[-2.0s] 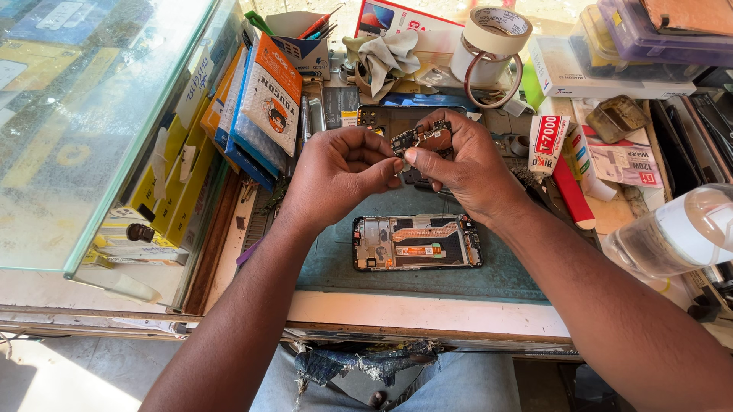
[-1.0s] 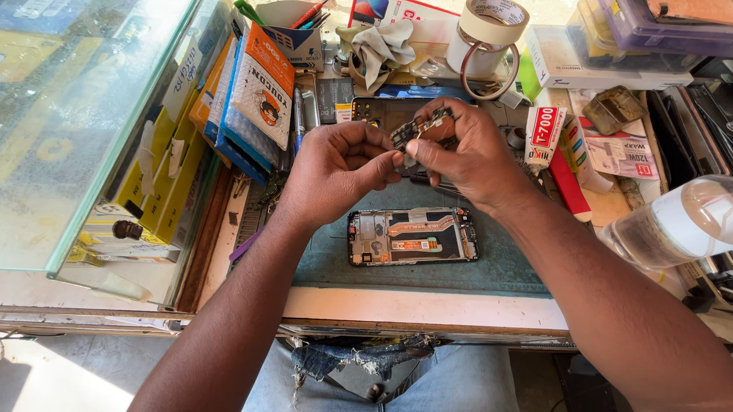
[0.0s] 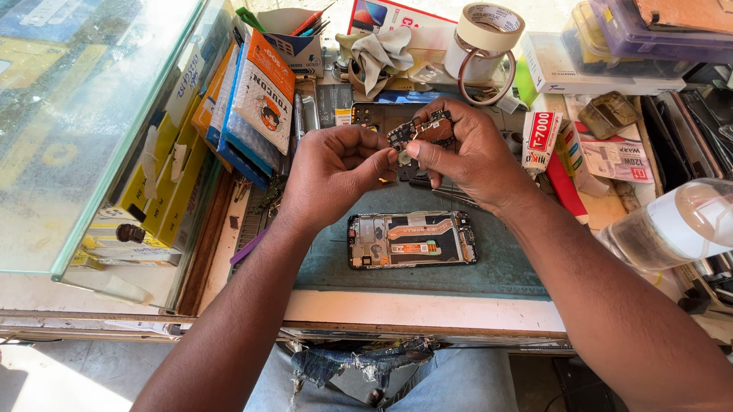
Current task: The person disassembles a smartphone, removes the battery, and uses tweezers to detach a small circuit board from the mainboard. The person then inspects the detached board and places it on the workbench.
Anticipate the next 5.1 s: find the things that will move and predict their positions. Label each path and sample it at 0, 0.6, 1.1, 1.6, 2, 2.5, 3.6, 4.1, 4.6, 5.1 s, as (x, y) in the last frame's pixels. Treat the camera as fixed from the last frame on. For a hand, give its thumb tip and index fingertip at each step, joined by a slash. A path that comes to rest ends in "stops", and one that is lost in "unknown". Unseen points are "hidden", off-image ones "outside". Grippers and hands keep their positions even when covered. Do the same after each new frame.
small phone circuit board with copper shielding: (421, 134) (419, 132) (419, 130) (419, 130) (420, 130) (422, 130) (408, 144) (404, 143) stops
left hand: (392, 156)/(393, 152) (390, 154)/(391, 149) (391, 153)/(391, 150) (389, 154)/(392, 150) (389, 154)/(392, 150) (393, 156)/(395, 152) (379, 145)/(378, 144) (373, 143)/(374, 147) (368, 139)/(373, 148) (367, 138)/(374, 146)
right hand: (413, 148)/(414, 128) (418, 140)/(414, 128) (419, 138)/(415, 129) (415, 146)/(413, 126) (409, 148)/(414, 129) (410, 148)/(415, 130) (394, 160)/(394, 148) (395, 158)/(392, 144) (397, 156)/(390, 139) (401, 146)/(390, 126)

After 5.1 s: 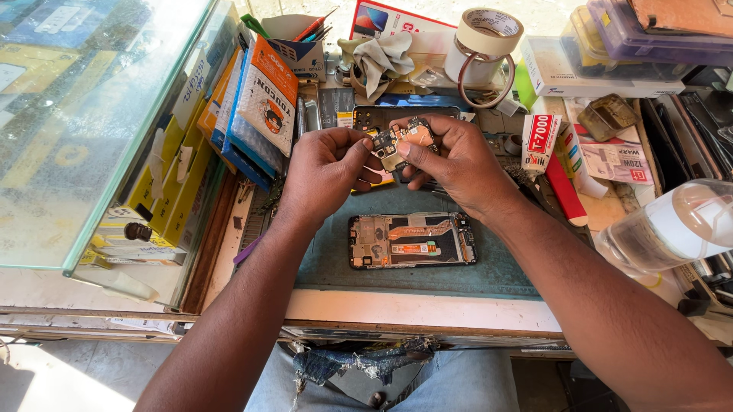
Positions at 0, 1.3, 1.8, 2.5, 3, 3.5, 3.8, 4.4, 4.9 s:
left hand: (369, 141)/(376, 149) (382, 151)/(381, 154) (376, 147)/(374, 148) (372, 147)/(374, 147) (373, 147)/(373, 146) (371, 139)/(373, 140) (372, 137)/(373, 132) (376, 140)/(377, 122) (373, 136)/(372, 124)
right hand: (402, 148)/(392, 129) (406, 146)/(396, 127) (403, 147)/(393, 127) (399, 152)/(388, 131) (396, 154)/(385, 133) (399, 154)/(390, 128) (403, 150)/(399, 136) (415, 142)/(411, 127) (414, 146)/(410, 131)

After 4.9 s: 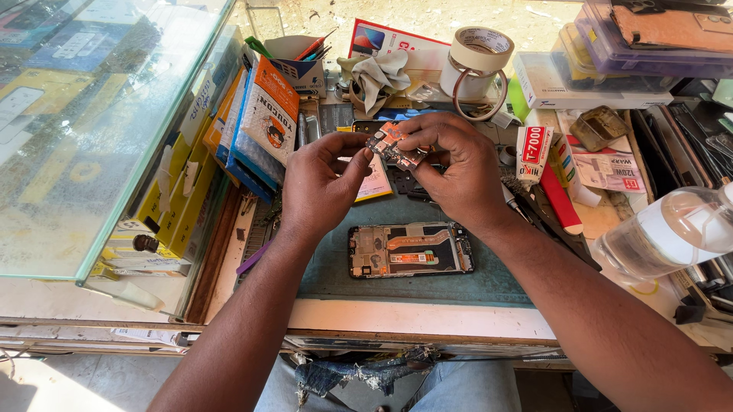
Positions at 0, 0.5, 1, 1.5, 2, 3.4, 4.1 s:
left hand: (368, 151)/(367, 139) (368, 152)/(366, 140) (369, 150)/(365, 144) (365, 150)/(366, 145) (363, 151)/(362, 155) (385, 178)/(375, 123) (383, 177)/(375, 121)
right hand: (407, 160)/(402, 146) (405, 160)/(403, 147) (406, 153)/(408, 137) (410, 142)/(407, 137) (410, 145)/(398, 145) (419, 133)/(400, 139) (419, 135)/(400, 140)

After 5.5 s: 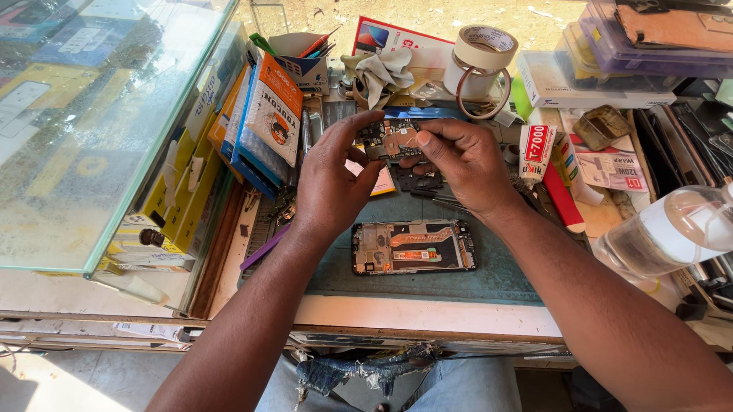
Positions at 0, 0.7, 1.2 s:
left hand: (379, 167)/(378, 112) (390, 154)/(382, 134) (387, 161)/(384, 156)
right hand: (422, 137)/(408, 133) (418, 138)/(405, 137) outside

